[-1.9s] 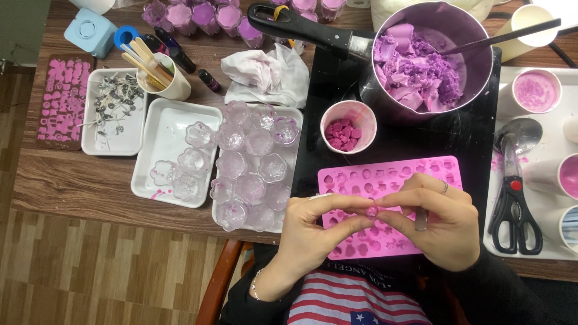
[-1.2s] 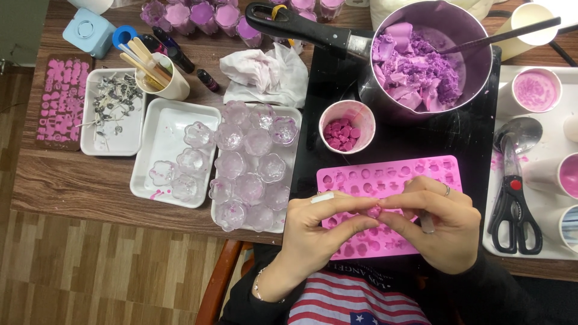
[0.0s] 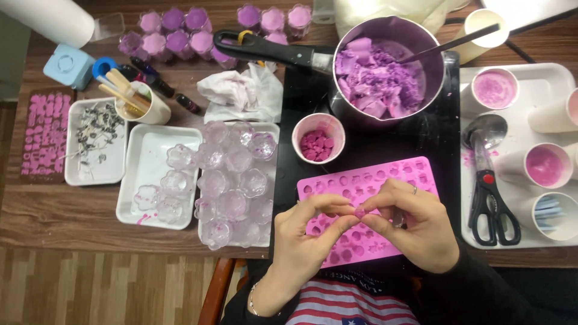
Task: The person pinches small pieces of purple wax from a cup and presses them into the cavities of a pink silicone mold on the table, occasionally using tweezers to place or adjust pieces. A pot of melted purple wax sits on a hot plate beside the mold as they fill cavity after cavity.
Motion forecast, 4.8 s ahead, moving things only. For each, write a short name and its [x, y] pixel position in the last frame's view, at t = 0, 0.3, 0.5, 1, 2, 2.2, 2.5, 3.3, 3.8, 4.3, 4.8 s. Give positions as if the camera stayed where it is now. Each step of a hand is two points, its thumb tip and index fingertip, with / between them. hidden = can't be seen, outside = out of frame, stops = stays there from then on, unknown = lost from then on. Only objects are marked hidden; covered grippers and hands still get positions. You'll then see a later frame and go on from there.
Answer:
pink silicone mold: [370, 213] [370, 213] [370, 213] [370, 213] [370, 213] [370, 213] [370, 213] [370, 213] [370, 213] [370, 213] [381, 225]
metal tweezers: [398, 219] [406, 215] [409, 217] [428, 218] outside outside outside [544, 239] [430, 230] [394, 226] [382, 240]
small magenta wax piece: [359, 213] [368, 210] [373, 209] [390, 210] [572, 220] [559, 205] [532, 185] hidden hidden hidden hidden
left hand: [354, 220]/[345, 200] [365, 219]/[368, 198] [372, 218]/[374, 196] [399, 219]/[393, 200] [569, 234]/[571, 214] [558, 212]/[565, 198] [532, 195]/[531, 182] [489, 229]/[507, 207] [380, 220]/[378, 196] [362, 216]/[354, 178] [361, 225]/[361, 183]
right hand: [365, 222]/[361, 211] [372, 216]/[373, 208] [376, 214]/[375, 210] [398, 214]/[391, 213] [554, 230]/[561, 221] [560, 223]/[568, 215] [570, 221]/[569, 214] [507, 216]/[511, 207] [400, 213]/[403, 196] [374, 215]/[374, 196] [367, 226]/[357, 208]

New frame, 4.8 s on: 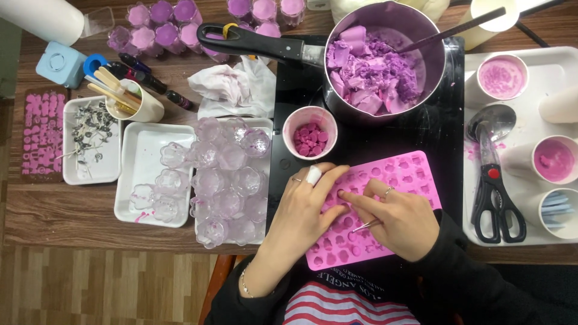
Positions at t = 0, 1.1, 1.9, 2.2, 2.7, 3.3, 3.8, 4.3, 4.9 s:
metal tweezers: [368, 225] [363, 209] [365, 223] [366, 230] [367, 233] [367, 223] [399, 203] [403, 198] [409, 191]
small magenta wax piece: hidden hidden hidden hidden [334, 201] [336, 201] [357, 196] [345, 205] [342, 210]
left hand: [346, 211]/[345, 167] [320, 210]/[292, 171] [332, 206]/[305, 168] [329, 203]/[303, 168] [326, 202]/[298, 172] [326, 200]/[294, 169] [325, 205]/[312, 181] [341, 217]/[338, 201] [340, 220]/[339, 203]
right hand: [353, 211]/[343, 193] [351, 192]/[342, 182] [345, 213]/[342, 192] [344, 213]/[342, 193] [342, 216]/[337, 197] [345, 206]/[341, 194] [367, 200]/[363, 195] [360, 209]/[353, 206] [397, 193]/[367, 194]

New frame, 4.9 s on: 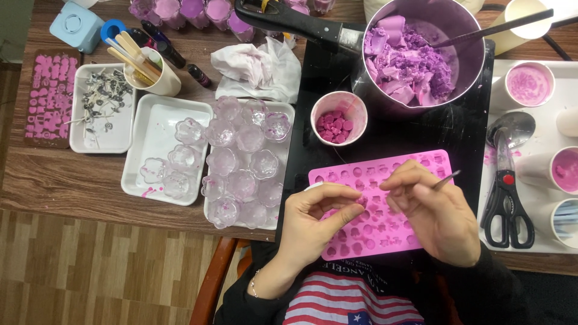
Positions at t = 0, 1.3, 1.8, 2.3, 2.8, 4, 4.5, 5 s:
metal tweezers: [433, 187] [418, 193] [421, 195] [424, 195] [425, 195] [405, 194] [398, 201] [404, 199]
left hand: [360, 212]/[359, 194] [361, 214]/[362, 198] [360, 218]/[365, 203] [358, 214]/[362, 191] [357, 212]/[362, 196] [325, 185]/[311, 163] [334, 209]/[310, 171] [337, 207]/[305, 162]
right hand: [421, 189]/[389, 187] [405, 192]/[393, 198] [410, 193]/[398, 202] [409, 194]/[398, 200] [410, 195]/[398, 198] [384, 201]/[380, 198] [375, 207]/[368, 197] [384, 202]/[377, 192]

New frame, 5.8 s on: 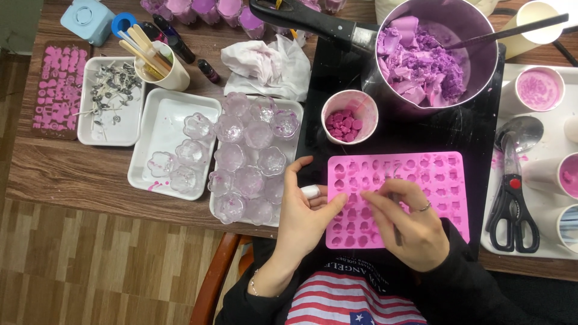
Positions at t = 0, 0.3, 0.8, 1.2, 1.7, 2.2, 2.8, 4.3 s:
metal tweezers: [396, 209] [390, 209] [389, 209] [388, 209] [398, 210] [409, 208] [416, 224] [408, 208]
small magenta wax piece: hidden [353, 196] [353, 196] [353, 196] [365, 194] [376, 194] [378, 214] hidden
left hand: [343, 197]/[311, 159] [342, 197]/[308, 157] [343, 196]/[312, 161] [345, 198]/[315, 162] [341, 193]/[327, 171] [373, 219]/[370, 189] [380, 223]/[379, 205] [349, 143]/[342, 116]
right hand: [372, 209]/[367, 192] [361, 210]/[362, 190] [360, 210]/[361, 188] [358, 208]/[360, 192] [369, 200]/[373, 192] [383, 202]/[378, 204] [382, 225]/[376, 212] [385, 204]/[377, 193]

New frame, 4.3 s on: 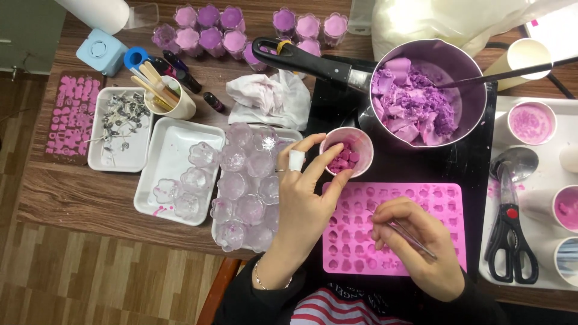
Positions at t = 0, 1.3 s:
metal tweezers: [406, 237] [400, 223]
left hand: [347, 175]/[341, 149] [342, 238]/[319, 191]

